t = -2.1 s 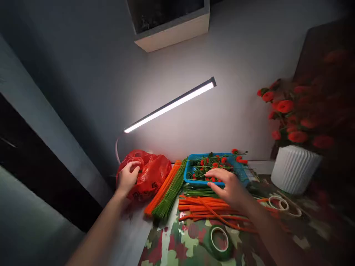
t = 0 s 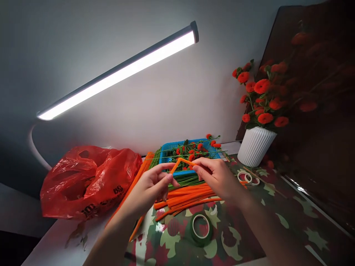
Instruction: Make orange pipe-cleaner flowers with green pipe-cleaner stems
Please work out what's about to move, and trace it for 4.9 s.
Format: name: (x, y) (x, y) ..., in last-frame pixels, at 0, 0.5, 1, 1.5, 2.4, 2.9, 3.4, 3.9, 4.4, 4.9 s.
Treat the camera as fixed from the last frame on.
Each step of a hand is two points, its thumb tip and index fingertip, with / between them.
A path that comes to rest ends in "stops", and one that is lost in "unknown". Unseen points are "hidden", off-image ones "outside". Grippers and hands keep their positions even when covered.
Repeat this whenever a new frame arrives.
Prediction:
orange pipe-cleaner strand: (180, 160) (182, 172) (181, 173) (185, 180) (185, 180) (186, 177) (183, 182) (187, 178) (187, 177) (187, 180)
left hand: (174, 175)/(175, 169) (182, 178)/(182, 177) (181, 174)/(183, 177) (183, 180)/(183, 187) (180, 182)/(177, 190) (180, 183)/(184, 183) (185, 180)/(180, 189) (183, 181)/(186, 181) (181, 177)/(182, 177) (183, 180)/(181, 195)
right hand: (194, 166)/(191, 173) (188, 174)/(186, 183) (187, 175)/(189, 184) (189, 173)/(191, 187) (188, 181)/(198, 187) (184, 176)/(186, 181) (190, 183)/(186, 188) (187, 177)/(191, 178) (191, 175)/(194, 181) (191, 177)/(192, 181)

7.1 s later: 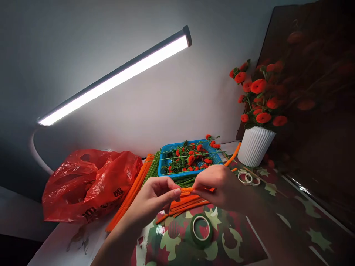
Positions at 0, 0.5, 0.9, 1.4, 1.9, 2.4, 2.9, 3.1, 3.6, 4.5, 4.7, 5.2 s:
orange pipe-cleaner strand: (186, 190) (190, 185) (187, 184) (187, 186) (189, 187) (183, 185) (190, 182) (189, 183) (193, 195) (191, 190) (194, 190) (190, 188)
left hand: (182, 191)/(177, 199) (178, 189)/(184, 186) (179, 185)/(182, 188) (184, 192)/(184, 195) (182, 189)/(186, 188) (180, 183)/(174, 193) (180, 185)/(185, 182) (179, 186)/(185, 182) (190, 198)/(186, 209) (189, 195)/(187, 202) (183, 195)/(191, 193) (180, 189)/(186, 190)
right hand: (193, 189)/(198, 195) (193, 193)/(199, 192) (191, 188)/(194, 192) (193, 181)/(197, 189) (191, 188)/(198, 193) (189, 185)/(193, 191) (195, 183)/(206, 192) (194, 184)/(203, 194) (202, 189)/(209, 201) (199, 187)/(204, 196) (199, 187)/(205, 195) (194, 191)/(199, 199)

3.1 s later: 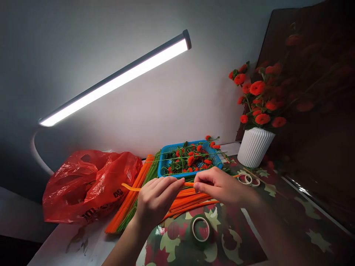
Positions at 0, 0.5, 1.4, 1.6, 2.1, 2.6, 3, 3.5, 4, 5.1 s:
orange pipe-cleaner strand: (189, 184) (193, 196) (190, 191) (194, 190) (190, 189) (188, 192) (190, 184) (189, 186) (187, 188) (188, 193)
left hand: (179, 187)/(184, 182) (190, 199)/(185, 209) (188, 196)/(186, 203) (183, 196)/(191, 194) (180, 190)/(186, 191) (186, 191)/(177, 200) (181, 190)/(185, 188) (178, 189)/(184, 185) (181, 189)/(183, 189) (186, 195)/(185, 198)
right hand: (194, 185)/(203, 194) (201, 190)/(209, 202) (199, 188)/(203, 197) (198, 188)/(205, 196) (194, 192)/(199, 200) (197, 185)/(201, 195) (194, 183)/(202, 191) (193, 187)/(199, 195) (192, 190)/(199, 196) (191, 194)/(196, 202)

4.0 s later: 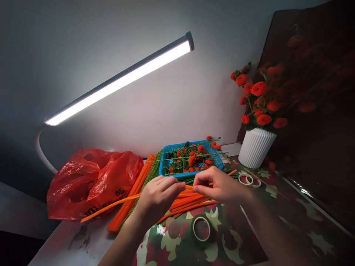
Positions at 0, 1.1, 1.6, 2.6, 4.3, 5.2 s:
orange pipe-cleaner strand: (189, 188) (189, 193) (186, 205) (199, 190) hidden (330, 124)
left hand: (182, 188)/(184, 189) (187, 194)/(186, 198) (189, 217)/(178, 223) (184, 198)/(184, 208) (259, 185)/(260, 177) unknown
right hand: (193, 189)/(200, 195) (192, 193)/(197, 202) (191, 216)/(201, 227) (216, 179)/(221, 189) unknown

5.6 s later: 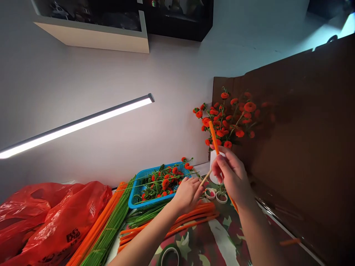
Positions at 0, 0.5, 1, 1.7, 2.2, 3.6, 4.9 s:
orange pipe-cleaner strand: (217, 150) (166, 183) (162, 190) (177, 209) (176, 199) (172, 207) (167, 196)
thin wooden stick: (205, 178) (163, 164) (161, 166) (198, 237) hidden hidden (184, 184)
left hand: (203, 187)/(202, 194) (155, 185)/(154, 200) (151, 183)/(151, 199) (171, 222)/(158, 225) (178, 199)/(175, 214) (171, 208)/(160, 218) (165, 196)/(167, 201)
right hand: (217, 155)/(211, 156) (171, 183)/(175, 195) (167, 191)/(175, 202) (179, 200)/(182, 208) (179, 195)/(181, 203) (176, 201)/(176, 207) (174, 196)/(177, 196)

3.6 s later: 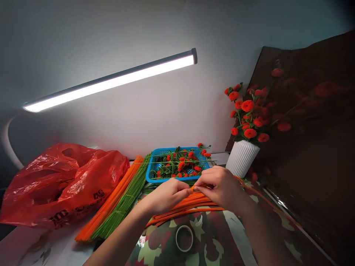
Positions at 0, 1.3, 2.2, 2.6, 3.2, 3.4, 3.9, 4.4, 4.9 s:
orange pipe-cleaner strand: (192, 190) (189, 178) (194, 181) (193, 178) (195, 196) (196, 196) (193, 181) (195, 177) (198, 207)
thin wooden stick: hidden (210, 170) (211, 166) (212, 164) (219, 204) (214, 205) (212, 183) (210, 162) (224, 215)
left hand: (191, 190)/(179, 198) (189, 179)/(190, 184) (194, 183)/(186, 193) (190, 176)/(185, 189) (198, 203)/(183, 202) (199, 202)/(185, 205) (193, 183)/(187, 193) (192, 178)/(191, 189) (197, 206)/(195, 219)
right hand: (197, 185)/(198, 191) (197, 180)/(198, 181) (199, 181)/(199, 188) (198, 181)/(198, 186) (199, 189)/(200, 192) (199, 190)/(202, 194) (196, 180)/(197, 188) (200, 179)/(201, 182) (201, 206)/(202, 204)

